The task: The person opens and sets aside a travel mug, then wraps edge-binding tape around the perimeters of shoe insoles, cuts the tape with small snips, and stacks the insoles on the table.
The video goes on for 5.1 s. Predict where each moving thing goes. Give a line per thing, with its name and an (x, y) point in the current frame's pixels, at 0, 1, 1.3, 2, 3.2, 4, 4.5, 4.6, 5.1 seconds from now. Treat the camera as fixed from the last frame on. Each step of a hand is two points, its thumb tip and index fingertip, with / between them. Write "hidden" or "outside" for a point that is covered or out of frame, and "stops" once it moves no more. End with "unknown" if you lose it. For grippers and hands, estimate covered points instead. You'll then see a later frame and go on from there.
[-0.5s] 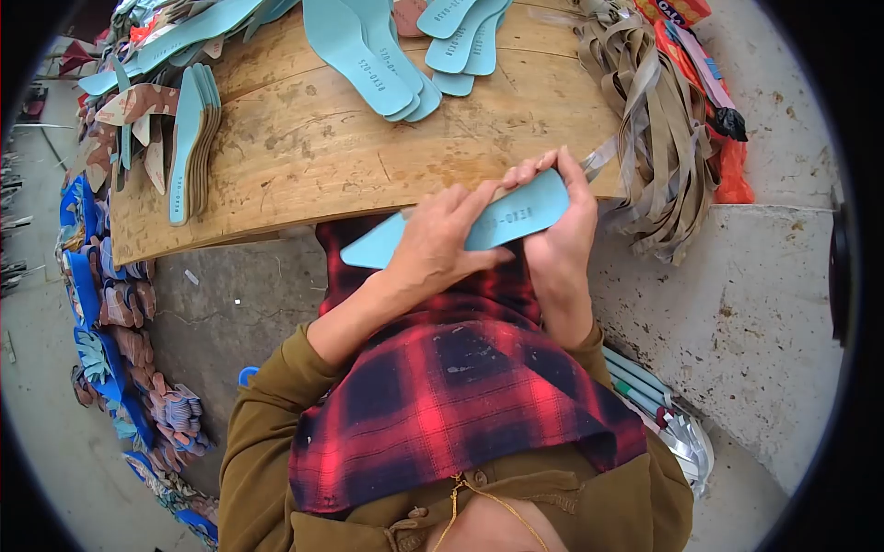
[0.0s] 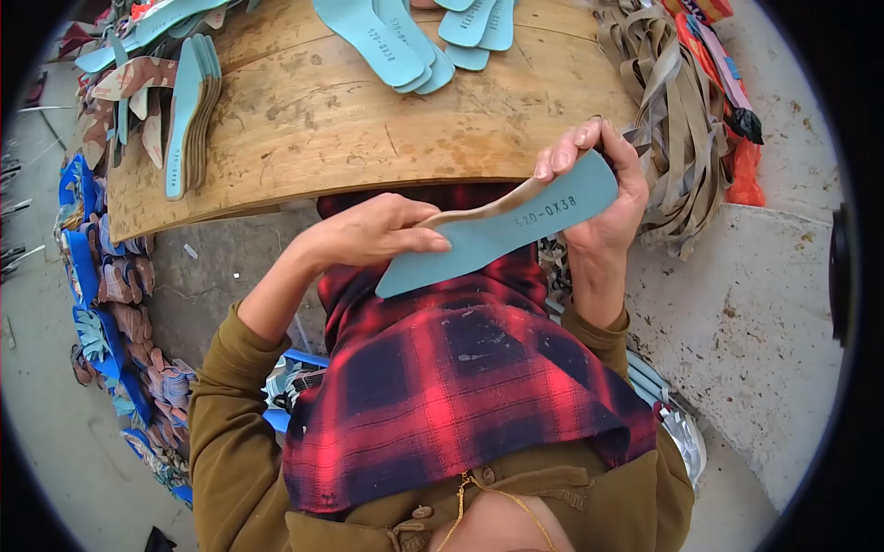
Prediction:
light blue insole with reddish-brown and white underside: (495, 232) (406, 105) (502, 135) (495, 165) (587, 181) (462, 169) (375, 133) (387, 128) (229, 65)
tan edge-binding tape strip: (514, 197) (553, 78) (573, 14) (530, 108) (556, 206) (497, 193) (408, 142) (422, 133) hidden
small dark snips: hidden (648, 234) (659, 109) hidden (598, 218) (538, 153) (438, 201) (459, 191) hidden
left hand: (461, 242)/(454, 229) (509, 117)/(484, 22) (576, 41)/outside (463, 24)/(472, 23) (540, 245)/(567, 155) (480, 176)/(485, 183) (354, 91)/(394, 108) (367, 111)/(414, 116) (249, 125)/(262, 108)
right hand: (613, 127)/(579, 131) (604, 170)/(576, 157) (615, 50)/(589, 32) (470, 236)/(551, 129) (612, 189)/(582, 199) (516, 145)/(516, 184) (417, 201)/(423, 222) (437, 186)/(428, 205) (470, 149)/(459, 165)

